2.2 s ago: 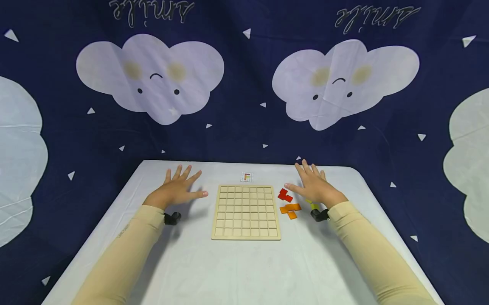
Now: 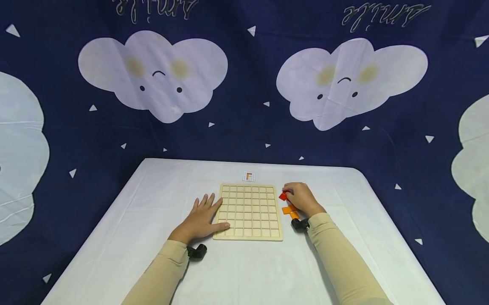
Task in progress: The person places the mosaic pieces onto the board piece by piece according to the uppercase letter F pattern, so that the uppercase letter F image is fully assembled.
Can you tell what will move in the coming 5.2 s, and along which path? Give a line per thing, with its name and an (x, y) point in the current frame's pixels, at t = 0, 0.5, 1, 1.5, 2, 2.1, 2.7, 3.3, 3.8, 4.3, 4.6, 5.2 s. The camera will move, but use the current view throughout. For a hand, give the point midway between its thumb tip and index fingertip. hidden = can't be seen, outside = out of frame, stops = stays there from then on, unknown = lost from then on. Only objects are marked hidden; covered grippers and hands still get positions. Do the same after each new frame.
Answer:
red square tile: (286, 192) (288, 191) (289, 190) (281, 187) (267, 189) (264, 190) (249, 192) (240, 194) stops
right hand: (286, 192) (286, 192) (287, 190) (278, 188) (265, 189) (262, 190) (246, 194) (238, 195) (238, 195) (248, 192) (274, 191) (282, 198)

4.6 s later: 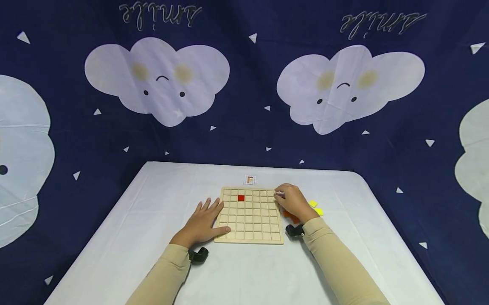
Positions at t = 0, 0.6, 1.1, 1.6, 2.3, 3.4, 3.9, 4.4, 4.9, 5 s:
red square tile: (283, 200) (283, 200) (283, 200) (277, 194) (255, 195) (248, 198) stops
right hand: (275, 194) (283, 202) (281, 201) (275, 195) (254, 195) (247, 198) (247, 199) (255, 194) (287, 194) (288, 197)

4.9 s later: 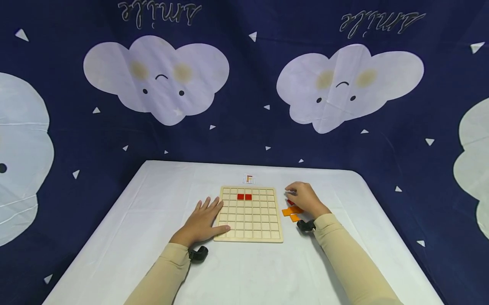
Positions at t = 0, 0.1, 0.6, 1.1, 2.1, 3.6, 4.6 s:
red square tile: (290, 202) (291, 202) (292, 200) (289, 197) (263, 194) (256, 197) (256, 197)
right hand: (286, 193) (287, 195) (291, 202) (288, 199) (261, 195) (256, 197) (283, 210)

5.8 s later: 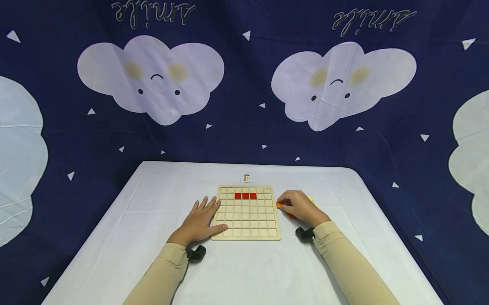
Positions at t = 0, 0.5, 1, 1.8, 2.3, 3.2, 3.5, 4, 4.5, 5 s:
orange square tile: (280, 205) (270, 199) (253, 200) (238, 202) stops
right hand: (279, 204) (269, 198) (253, 198) (237, 202) (236, 202) (281, 202) (289, 209) (294, 209) stops

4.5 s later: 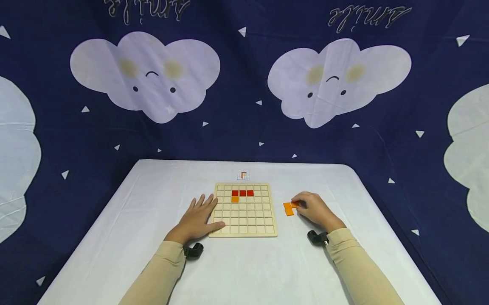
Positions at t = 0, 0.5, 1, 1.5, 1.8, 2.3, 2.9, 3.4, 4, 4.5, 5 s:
orange square tile: (295, 204) (294, 204) (282, 199) (263, 200) (252, 200) (242, 202) (234, 207) stops
right hand: (295, 205) (294, 203) (282, 198) (263, 199) (252, 200) (241, 201) (233, 206) (233, 205) (234, 205) (263, 198) (286, 204)

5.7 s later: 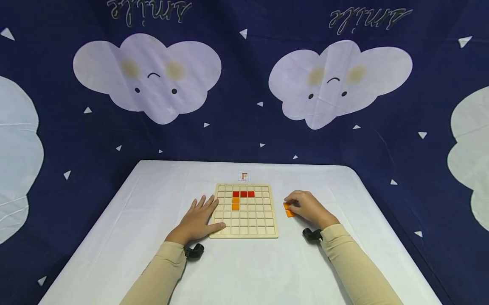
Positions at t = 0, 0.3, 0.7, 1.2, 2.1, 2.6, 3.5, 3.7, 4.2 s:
orange square tile: (287, 207) (287, 207) (287, 207) (286, 206) (270, 203) (249, 208) (235, 215) stops
right hand: (287, 204) (287, 205) (288, 206) (287, 205) (269, 202) (248, 209) (234, 214) stops

